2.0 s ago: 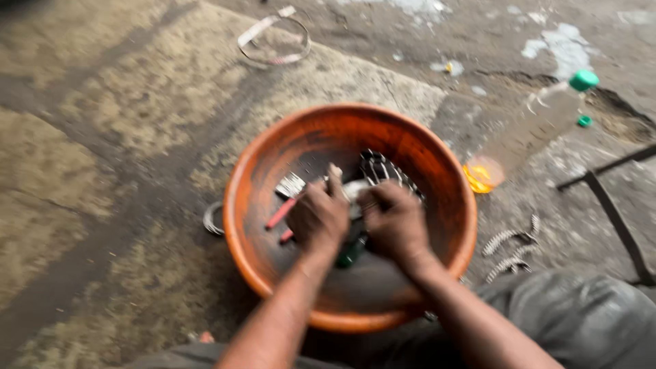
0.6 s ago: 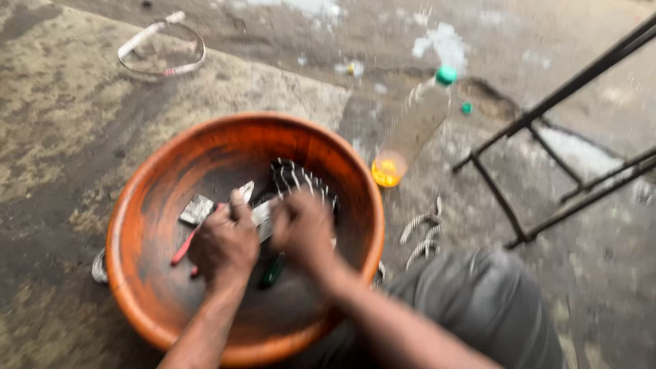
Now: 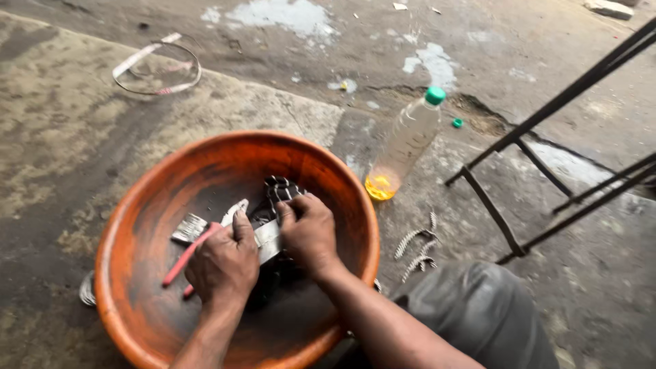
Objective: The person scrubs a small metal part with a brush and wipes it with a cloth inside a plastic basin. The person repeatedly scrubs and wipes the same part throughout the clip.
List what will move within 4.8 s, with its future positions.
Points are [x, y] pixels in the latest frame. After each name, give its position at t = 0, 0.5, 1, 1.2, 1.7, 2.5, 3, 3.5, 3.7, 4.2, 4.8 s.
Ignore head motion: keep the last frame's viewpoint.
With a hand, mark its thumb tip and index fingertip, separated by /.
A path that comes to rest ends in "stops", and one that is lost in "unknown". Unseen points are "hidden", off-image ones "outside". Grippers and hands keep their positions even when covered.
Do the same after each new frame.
round silver metal housing: [266, 244] [264, 242] [264, 242] [264, 231] [259, 231] [254, 233] [251, 235] [257, 236] [260, 237] [242, 232] [258, 234]
black cloth with white stripes: [285, 193] [285, 193] [285, 193] [285, 193] [301, 219] [243, 224] [240, 234] [264, 241] [295, 214] [244, 259] [238, 262]
left hand: [240, 215]/[240, 245] [244, 209]/[247, 240] [232, 206]/[236, 234] [229, 203]/[234, 228] [221, 206]/[235, 234] [228, 200]/[239, 223] [233, 202]/[243, 227] [226, 201]/[238, 231] [225, 206]/[240, 234] [224, 199]/[233, 224] [224, 202]/[235, 223]
right hand: [271, 211]/[274, 217] [269, 229]/[273, 230] [284, 218]/[288, 222] [274, 232]/[278, 232] [314, 273]/[309, 255] [244, 203]/[255, 215] [289, 216]/[278, 215] [249, 197]/[261, 205] [283, 169]/[290, 171] [262, 202]/[266, 207] [279, 212]/[267, 197]

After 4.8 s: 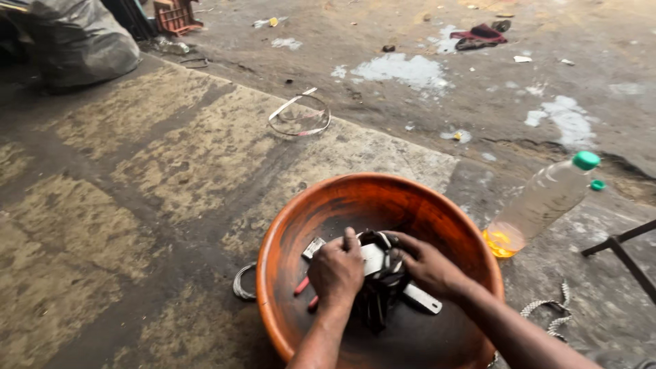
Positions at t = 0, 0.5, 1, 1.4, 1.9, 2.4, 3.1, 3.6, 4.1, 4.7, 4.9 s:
round silver metal housing: [371, 261] [367, 256] [368, 255] [360, 254] [370, 259] [377, 266] [379, 269] [373, 264] [378, 270] stops
black cloth with white stripes: [383, 283] [397, 264] [433, 321] [426, 341] [406, 313] stops
small dark scrubbing pad: [388, 308] [388, 308] [388, 308] [388, 308] [394, 281] [401, 256] [395, 253] [394, 257] [393, 261] [396, 266] [397, 268]
left hand: [347, 228]/[350, 248] [350, 226]/[352, 250] [342, 227]/[349, 252] [328, 221]/[335, 245] [356, 227]/[347, 256] [364, 235]/[358, 258] [372, 242]/[362, 262] [362, 234]/[356, 253] [371, 241]/[362, 262] [358, 239]/[353, 259] [360, 240]/[354, 260]
right hand: [390, 245]/[380, 229] [371, 211]/[372, 203] [405, 260]/[402, 252] [402, 307]/[394, 295] [367, 331]/[379, 310] [406, 258]/[405, 258] [390, 251]/[396, 245] [406, 278]/[411, 276] [393, 252]/[399, 248] [408, 281]/[413, 279] [404, 253]/[405, 248]

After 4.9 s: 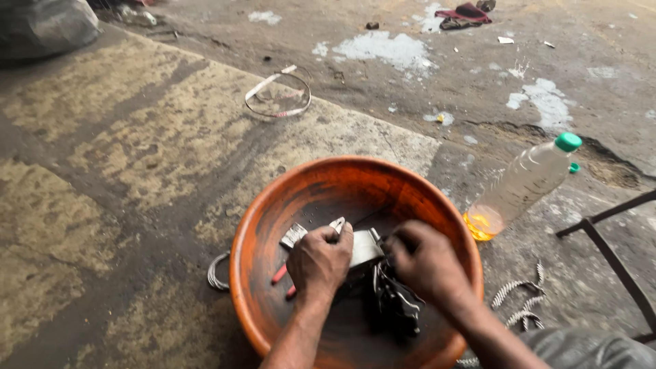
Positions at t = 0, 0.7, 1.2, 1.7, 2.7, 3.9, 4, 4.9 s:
round silver metal housing: [363, 251] [360, 242] [359, 246] [366, 238] [360, 246] [367, 238] [359, 243] [361, 243]
small dark scrubbing pad: [391, 246] [386, 240] hidden hidden [378, 243] stops
right hand: [392, 234]/[393, 230] [395, 256]/[383, 241] [395, 253]/[382, 238] [396, 255]/[380, 238] [396, 255]/[380, 235] [389, 258]/[371, 242] [388, 253]/[374, 238] [395, 255]/[378, 232]

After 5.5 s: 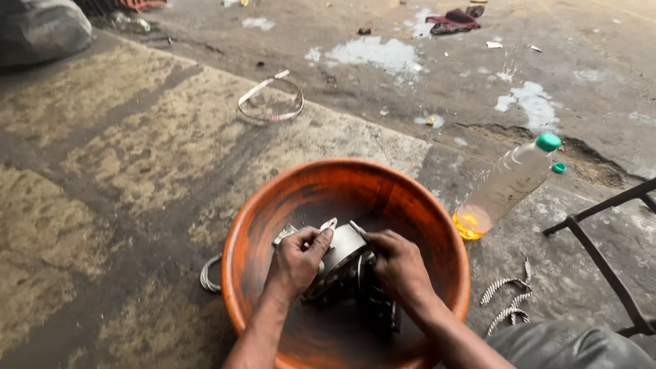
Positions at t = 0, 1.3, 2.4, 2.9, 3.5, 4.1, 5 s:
small dark scrubbing pad: [368, 240] [363, 247] hidden [385, 231] [366, 240] [368, 238] [371, 235]
left hand: [333, 228]/[330, 248] [336, 232]/[334, 252] [330, 229]/[330, 250] [327, 236]/[320, 261] [332, 232]/[333, 255] [336, 228]/[335, 247] [335, 227]/[336, 247]
right hand: [382, 251]/[366, 234] [372, 253]/[360, 243] [371, 251]/[363, 243] [390, 233]/[387, 224] [373, 252]/[360, 238] [371, 259]/[362, 244] [375, 262]/[362, 241]

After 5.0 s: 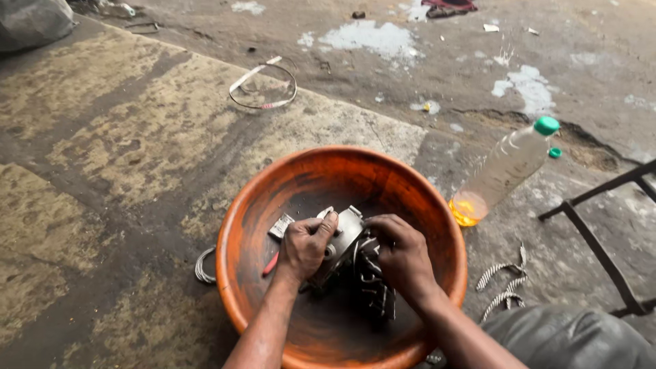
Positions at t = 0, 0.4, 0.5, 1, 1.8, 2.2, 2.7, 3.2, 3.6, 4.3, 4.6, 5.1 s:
round silver metal housing: [341, 238] [342, 236] [341, 241] [346, 230] [347, 230] [348, 239] [345, 230] [349, 231] [345, 244] [332, 251] [336, 250] [336, 247]
left hand: [334, 218]/[335, 239] [333, 214]/[334, 238] [335, 216]/[334, 243] [338, 214]/[335, 237] [336, 215]/[337, 236] [341, 220]/[336, 242] [339, 213]/[336, 235] [340, 214]/[339, 235] [338, 224]/[339, 243] [313, 237]/[314, 247] [328, 224]/[327, 238] [329, 222]/[329, 237]
right hand: [374, 253]/[361, 233] [368, 256]/[353, 240] [368, 247]/[355, 232] [369, 259]/[351, 243] [367, 248]/[351, 242] [378, 238]/[363, 225] [370, 251]/[355, 237] [374, 248]/[357, 237] [379, 232]/[368, 224] [371, 233]/[363, 231] [368, 233]/[361, 232] [370, 233]/[363, 227]

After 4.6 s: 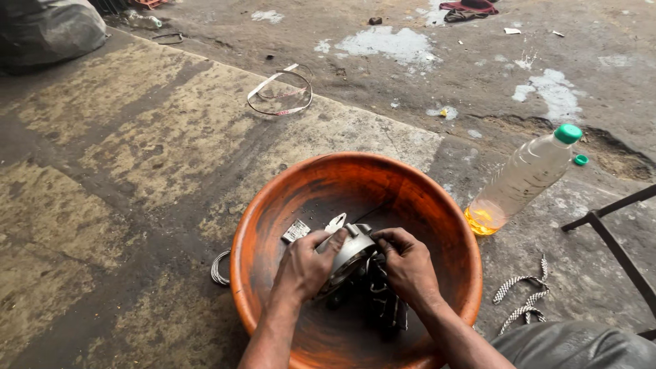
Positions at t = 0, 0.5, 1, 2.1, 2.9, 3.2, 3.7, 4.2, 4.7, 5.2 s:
round silver metal housing: [347, 256] [347, 254] [347, 253] [356, 250] [359, 247] [358, 250] [355, 244] [346, 248] [355, 228] [350, 249]
black cloth with white stripes: [383, 297] [383, 297] [383, 297] [383, 297] [383, 297] [383, 297] [383, 297] [383, 286] [363, 246] [361, 217]
small dark scrubbing pad: [380, 244] [380, 245] hidden [384, 241] [381, 236] [373, 255] [360, 288] [345, 323] stops
left hand: [339, 231]/[338, 244] [340, 228]/[340, 243] [345, 230]/[342, 245] [350, 223]/[344, 241] [351, 229]/[345, 250] [351, 227]/[344, 246] [346, 225]/[340, 242] [335, 221]/[343, 229] [350, 227]/[351, 207] [343, 228]/[343, 209]
right hand: [379, 240]/[373, 239] [381, 240]/[375, 234] [376, 260]/[361, 247] [384, 240]/[377, 232] [386, 246]/[376, 238] [383, 252]/[373, 242] [377, 266]/[364, 255] [393, 295]/[394, 258] [366, 252]/[383, 237] [360, 214]/[359, 220]

